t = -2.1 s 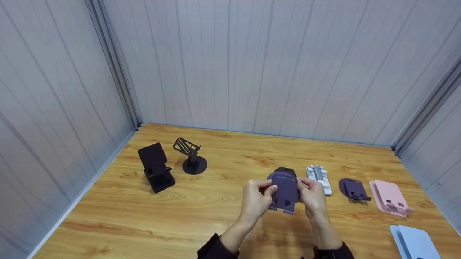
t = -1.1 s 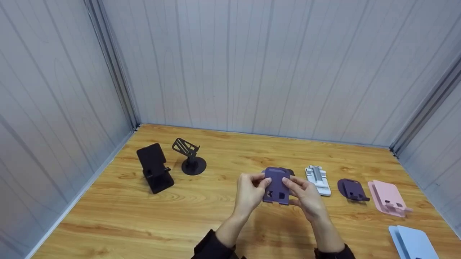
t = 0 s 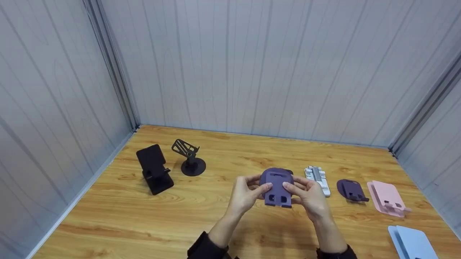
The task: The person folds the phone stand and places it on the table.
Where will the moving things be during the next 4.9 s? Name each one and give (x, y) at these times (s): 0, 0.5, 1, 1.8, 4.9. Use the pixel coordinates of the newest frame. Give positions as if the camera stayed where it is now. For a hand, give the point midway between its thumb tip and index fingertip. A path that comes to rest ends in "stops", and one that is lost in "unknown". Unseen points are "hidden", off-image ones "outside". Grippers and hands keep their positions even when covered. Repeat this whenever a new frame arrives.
purple phone stand with round base: (277, 187) (276, 189) (272, 186) (276, 194) (361, 235)
black rectangular phone stand: (155, 170) (155, 170) (155, 170) (155, 170) (204, 163)
left hand: (267, 179) (265, 181) (261, 178) (264, 187) (190, 147)
right hand: (283, 179) (281, 180) (288, 177) (284, 191) (357, 217)

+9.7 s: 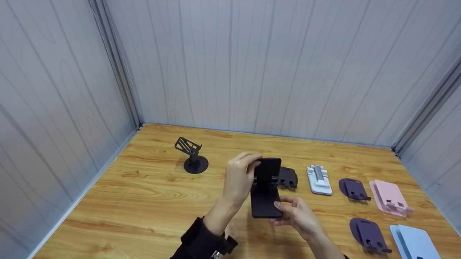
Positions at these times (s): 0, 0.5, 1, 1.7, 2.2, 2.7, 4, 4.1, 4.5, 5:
black rectangular phone stand: (267, 188) (270, 188) (272, 192) (277, 188) (279, 186) (278, 186) (277, 185) (276, 186) (276, 187) (291, 196)
left hand: (259, 157) (262, 161) (266, 172) (271, 188) (270, 192) (270, 194) (264, 186) (263, 186) (263, 190) (245, 182)
right hand: (269, 201) (271, 199) (272, 198) (277, 193) (279, 189) (281, 185) (279, 187) (278, 188) (281, 189) (299, 197)

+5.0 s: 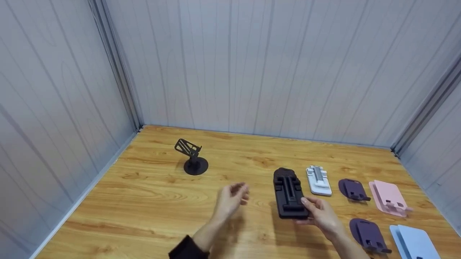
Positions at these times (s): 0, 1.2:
black rectangular phone stand: (290, 196) (328, 223)
left hand: (244, 183) (179, 148)
right hand: (299, 197) (338, 226)

